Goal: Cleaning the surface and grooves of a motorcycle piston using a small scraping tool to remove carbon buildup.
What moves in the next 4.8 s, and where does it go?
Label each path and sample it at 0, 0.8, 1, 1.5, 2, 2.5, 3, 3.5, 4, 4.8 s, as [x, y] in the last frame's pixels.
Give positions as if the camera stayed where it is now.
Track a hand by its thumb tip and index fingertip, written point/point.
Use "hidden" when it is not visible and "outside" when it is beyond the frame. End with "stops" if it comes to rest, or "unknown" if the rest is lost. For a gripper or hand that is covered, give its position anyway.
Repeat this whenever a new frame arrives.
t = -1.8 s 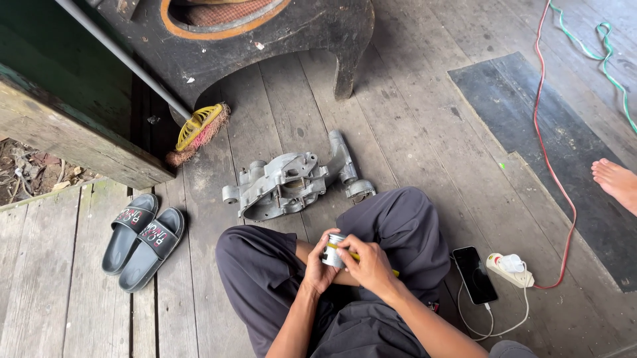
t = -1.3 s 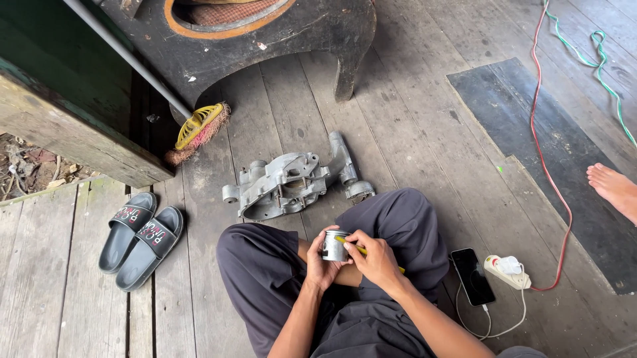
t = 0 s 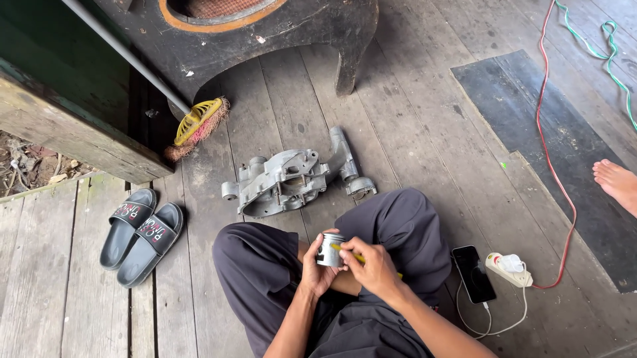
thin yellow scraping tool: [359, 258] [360, 259] [362, 249] [368, 247] [361, 250] [355, 258] [350, 263] [357, 260] stops

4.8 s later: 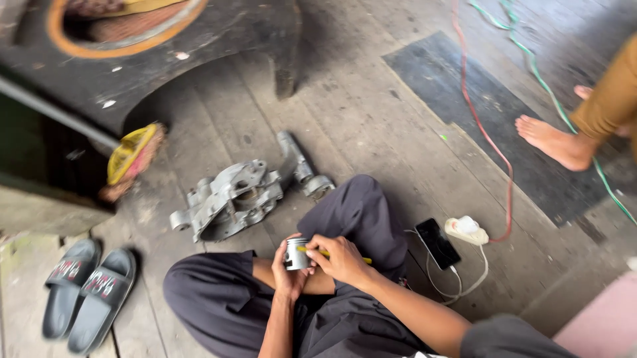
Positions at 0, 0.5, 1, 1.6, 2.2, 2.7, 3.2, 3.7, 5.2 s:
thin yellow scraping tool: [326, 254] [321, 259] [324, 264] [323, 269] [327, 251] [315, 257] [315, 262] [319, 252] [317, 256]
right hand: [312, 253]/[310, 248] [311, 259]/[309, 256] [310, 264]/[308, 261] [311, 268]/[308, 264] [311, 252]/[308, 249] [299, 256]/[296, 253] [299, 260]/[296, 258] [302, 255]/[299, 253] [304, 254]/[304, 255]

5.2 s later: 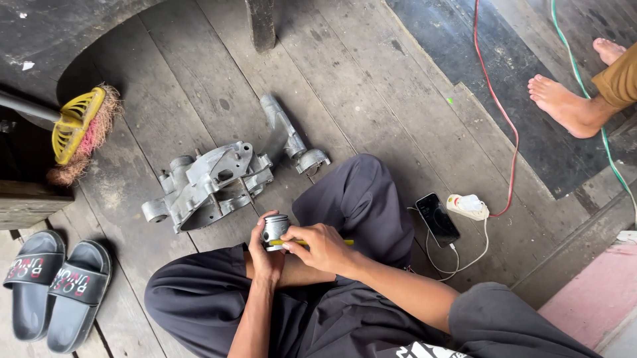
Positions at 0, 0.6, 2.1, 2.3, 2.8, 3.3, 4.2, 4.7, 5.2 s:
thin yellow scraping tool: [302, 243] [304, 247] hidden hidden hidden hidden [310, 228] stops

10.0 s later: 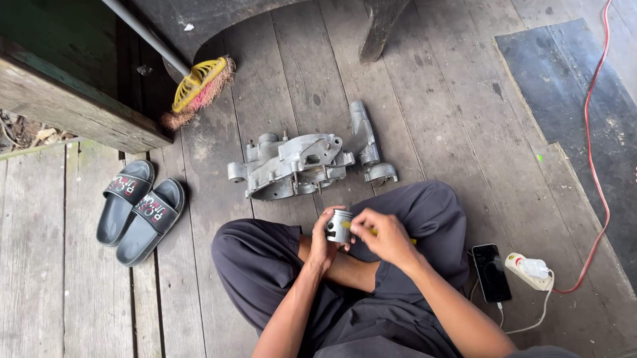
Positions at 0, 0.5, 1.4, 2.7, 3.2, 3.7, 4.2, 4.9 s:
thin yellow scraping tool: [372, 231] [372, 236] [372, 233] [377, 227] [376, 230] [356, 228] [354, 214] [368, 233]
right hand: [354, 235]/[353, 233] [353, 236]/[352, 232] [353, 232]/[353, 229] [359, 225]/[356, 222] [357, 226]/[354, 222] [352, 226]/[351, 222] [352, 220]/[351, 218] [353, 228]/[352, 226]

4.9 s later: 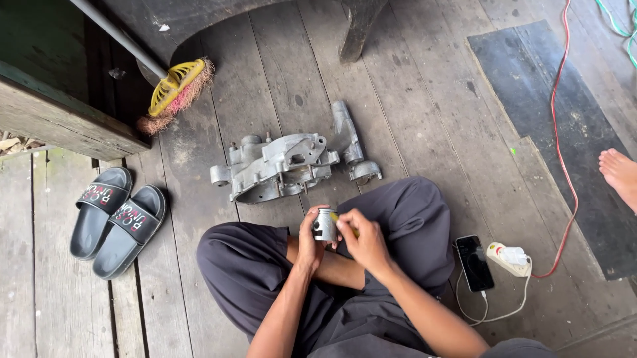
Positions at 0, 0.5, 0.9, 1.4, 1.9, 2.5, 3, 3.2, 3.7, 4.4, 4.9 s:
thin yellow scraping tool: [354, 231] [357, 223] [359, 221] [359, 226] [352, 247] [354, 240] [357, 227] [356, 238] [355, 234] [362, 231] [351, 220]
right hand: [339, 227]/[338, 224] [342, 218]/[341, 215] [346, 217]/[345, 214] [342, 225]/[340, 222] [336, 240]/[334, 240] [339, 235]/[338, 233] [343, 225]/[341, 223] [340, 234]/[339, 233] [340, 229]/[339, 226] [345, 226]/[343, 223] [348, 220]/[346, 215]

